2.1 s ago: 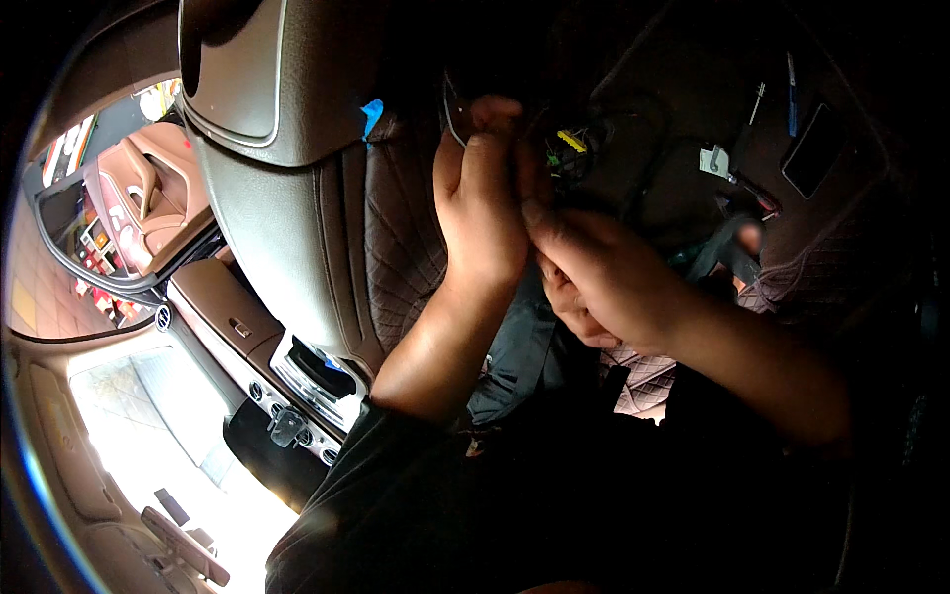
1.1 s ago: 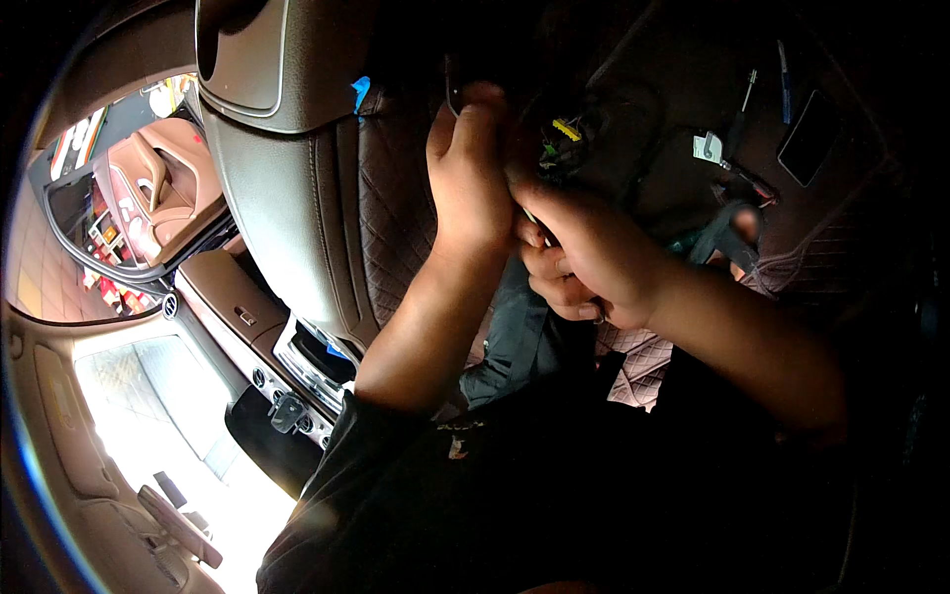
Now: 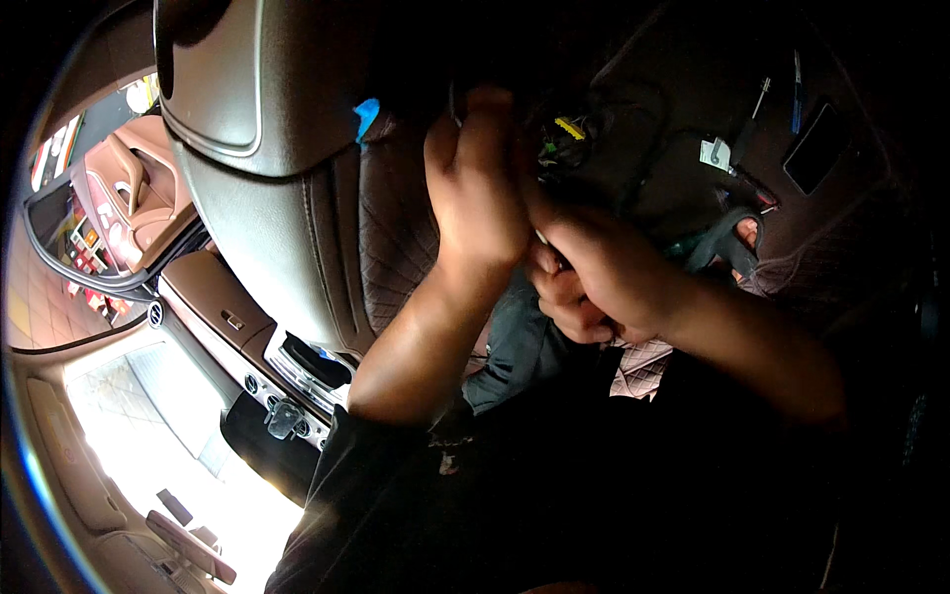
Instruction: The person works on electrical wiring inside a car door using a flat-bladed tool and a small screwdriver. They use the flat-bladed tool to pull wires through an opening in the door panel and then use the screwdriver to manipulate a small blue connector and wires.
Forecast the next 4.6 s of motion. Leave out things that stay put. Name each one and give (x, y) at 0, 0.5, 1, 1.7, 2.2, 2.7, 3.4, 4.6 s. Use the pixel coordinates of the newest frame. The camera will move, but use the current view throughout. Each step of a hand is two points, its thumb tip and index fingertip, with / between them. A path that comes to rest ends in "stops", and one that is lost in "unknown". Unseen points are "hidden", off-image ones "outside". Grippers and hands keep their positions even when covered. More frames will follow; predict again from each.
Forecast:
flat metal pry tool: (505, 178) (523, 180) (515, 188) (534, 181) (547, 171) (514, 170) (505, 193) (538, 177)
left hand: (490, 107)/(515, 114) (518, 108)/(534, 94) (492, 111)/(509, 106) (522, 110)/(535, 107) (512, 94)/(526, 88) (507, 116)/(519, 110) (498, 131)/(505, 111) (382, 120)/(441, 78)
right hand: (534, 195)/(552, 267) (557, 179)/(568, 256) (539, 182)/(555, 257) (561, 201)/(565, 256) (575, 216)/(600, 206) (538, 241)/(547, 212) (519, 256)/(537, 207) (587, 224)/(594, 215)

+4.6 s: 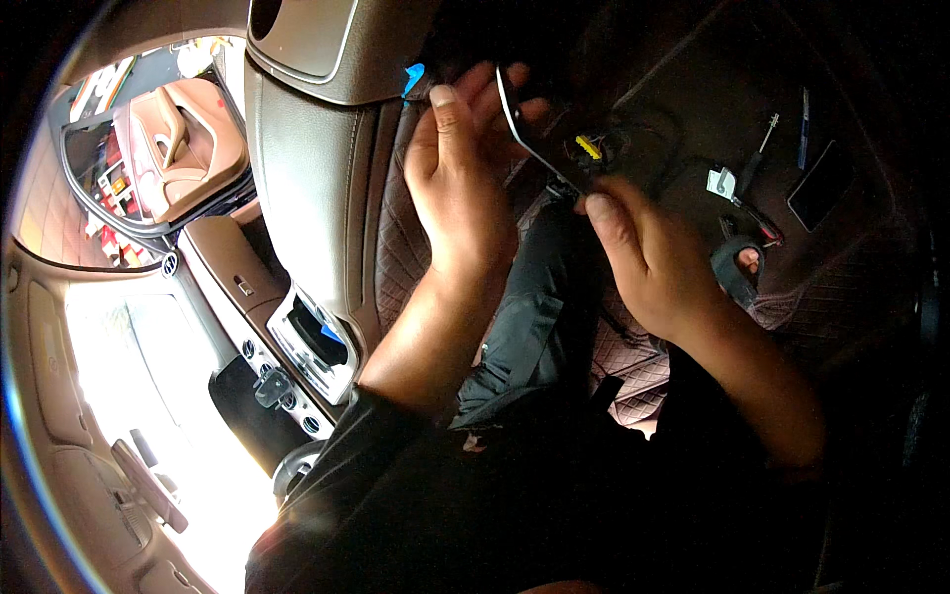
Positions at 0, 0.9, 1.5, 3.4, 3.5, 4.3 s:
flat metal pry tool: (552, 165) (527, 157) (508, 167) (533, 143) (537, 145) (523, 122)
left hand: (432, 92)/(483, 74) (473, 95)/(517, 112) (468, 104)/(504, 121) (518, 149)/(541, 131) (514, 149)/(537, 130) (495, 120)/(530, 107)
right hand: (590, 206)/(599, 207) (577, 190)/(593, 249) (525, 196)/(506, 154) (564, 171)/(542, 135) (563, 169)/(540, 135) (557, 145)/(552, 137)

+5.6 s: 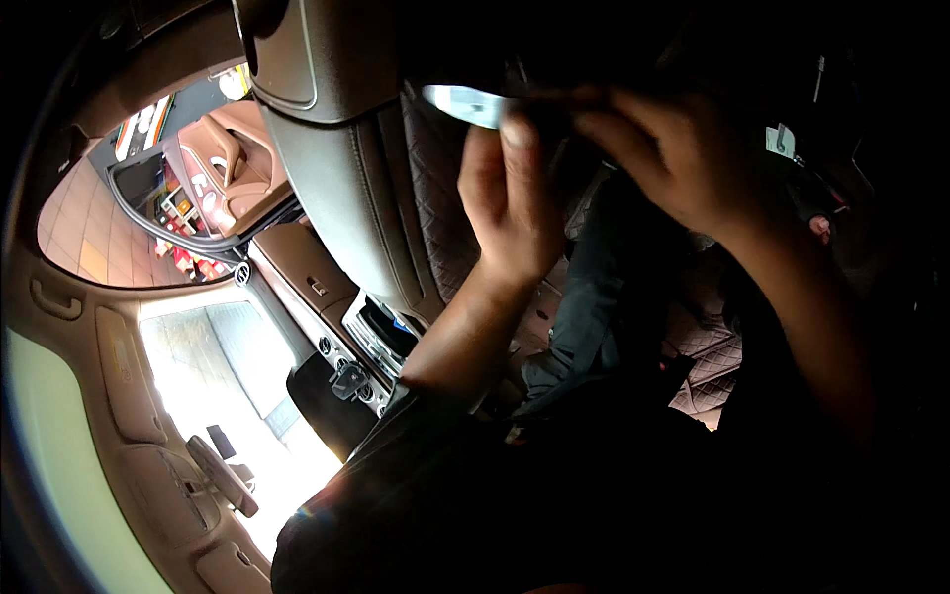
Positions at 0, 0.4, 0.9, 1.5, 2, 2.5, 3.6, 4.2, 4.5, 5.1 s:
flat metal pry tool: (543, 117) (708, 128) (708, 114) (733, 107) (760, 144) (715, 97) (750, 71) (728, 71) (668, 55) (544, 209)
left hand: (521, 138)/(555, 94) (541, 96)/(530, 69) (604, 121)/(594, 72) (573, 160)/(598, 132) (358, 49)/outside (178, 97)/(140, 60) (151, 149)/(185, 63) (161, 138)/(171, 82) (170, 163)/(177, 90) (173, 184)/(184, 97)
right hand: (604, 128)/(608, 128) (733, 142)/(730, 149) (731, 137)/(731, 149) (747, 132)/(749, 148) (758, 159)/(769, 158) (652, 67)/(652, 67) (735, 68)/(736, 60) (721, 73)/(727, 71) (633, 71)/(646, 44) (549, 197)/(529, 140)

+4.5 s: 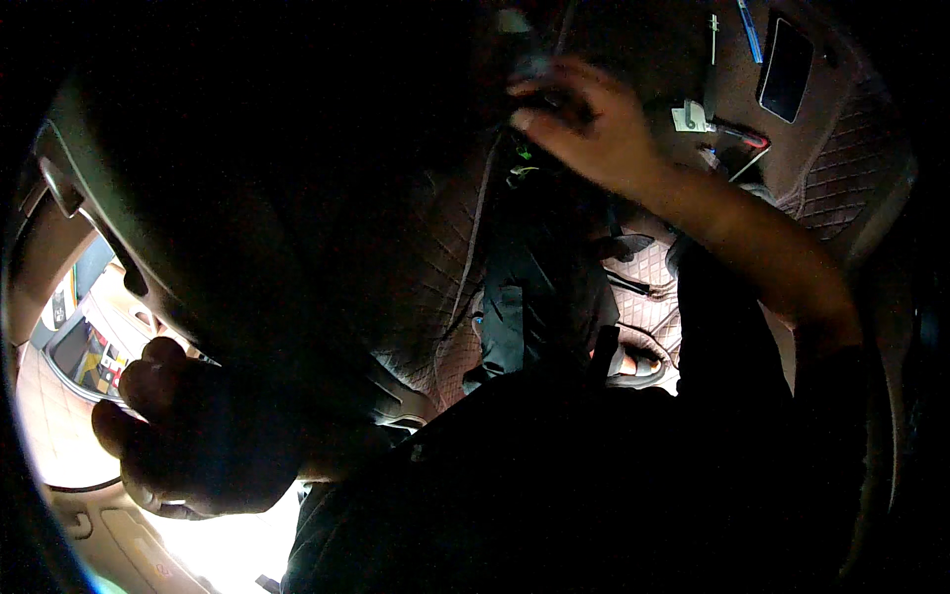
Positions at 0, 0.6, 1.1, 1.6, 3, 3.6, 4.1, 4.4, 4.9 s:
flat metal pry tool: (552, 89) (479, 304) (497, 156) (541, 102) (635, 36) (623, 13) (635, 22) stops
left hand: (146, 474)/(94, 380) (163, 491)/(106, 389) (181, 470)/(119, 396) (201, 425)/(129, 393) (175, 340)/(127, 341) (523, 273)/(516, 271) (496, 220)/(445, 183) (475, 219)/(455, 192) (449, 326)/(447, 308)
right hand: (521, 124)/(524, 84) (478, 285)/(440, 244) (493, 167)/(482, 140) (536, 104)/(534, 80) (616, 33)/(610, 36) (615, 24)/(622, 26) (619, 22)/(617, 26) (612, 22)/(608, 25) (620, 19)/(614, 23)

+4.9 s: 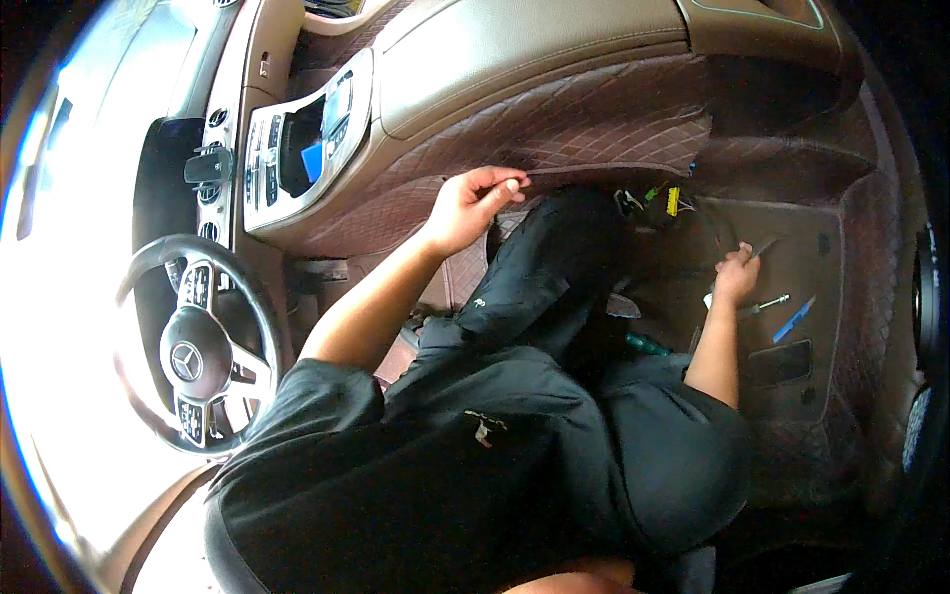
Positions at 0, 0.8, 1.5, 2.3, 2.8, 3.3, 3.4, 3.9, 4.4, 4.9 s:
flat metal pry tool: (747, 258) (750, 251) (708, 199) (696, 194) (692, 186) (660, 186) (652, 181) (653, 188) (621, 159) (650, 203)
left hand: (509, 172)/(514, 168) (660, 170)/(664, 177) (661, 169)/(668, 169) (628, 155)/(648, 162) (643, 172)/(661, 164) (672, 168)/(677, 188) (666, 164)/(666, 186) (664, 169)/(665, 181) (649, 140)/(644, 153) (674, 192)/(672, 187)
right hand: (748, 245)/(740, 244) (745, 243)/(740, 245) (718, 222)/(692, 214) (705, 211)/(702, 223) (700, 201)/(700, 215) (650, 210)/(653, 203) (643, 208)/(646, 198) (665, 203)/(664, 244) (632, 162)/(606, 189) (653, 217)/(641, 258)

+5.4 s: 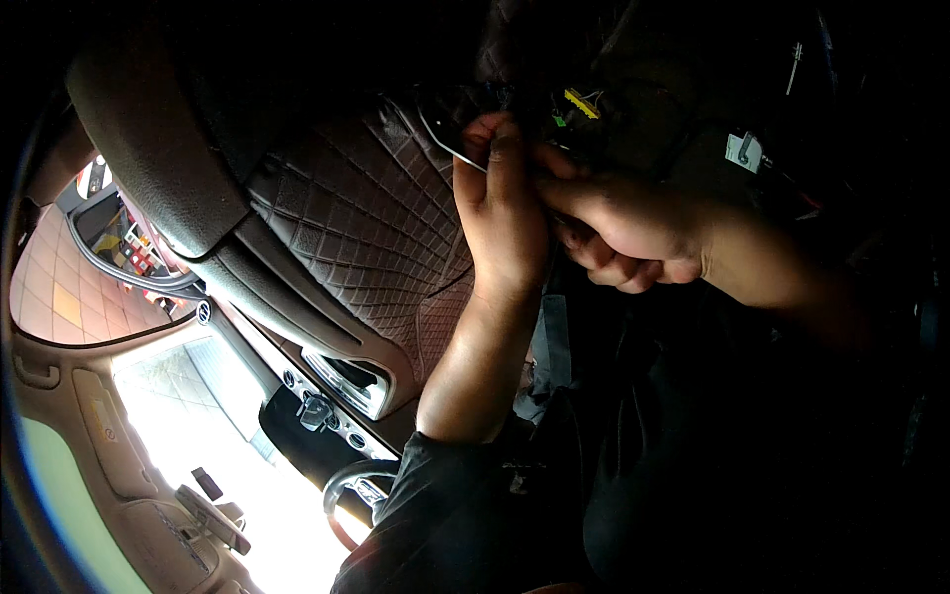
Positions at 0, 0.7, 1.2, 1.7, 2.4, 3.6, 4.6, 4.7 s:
flat metal pry tool: (520, 187) (524, 182) (530, 158) (471, 202) (445, 206) (470, 192) (496, 198) (498, 201)
left hand: (503, 130)/(518, 123) (513, 122)/(536, 135) (442, 115)/(524, 121) (433, 121)/(490, 165) (456, 150)/(475, 147) (475, 118)/(491, 115) (494, 153)/(505, 141) (493, 154)/(502, 142)
right hand: (541, 179)/(581, 243) (558, 175)/(608, 243) (614, 185)/(620, 153) (514, 224)/(531, 272) (456, 205)/(470, 258) (474, 178)/(509, 243) (523, 195)/(568, 258) (522, 194)/(568, 258)

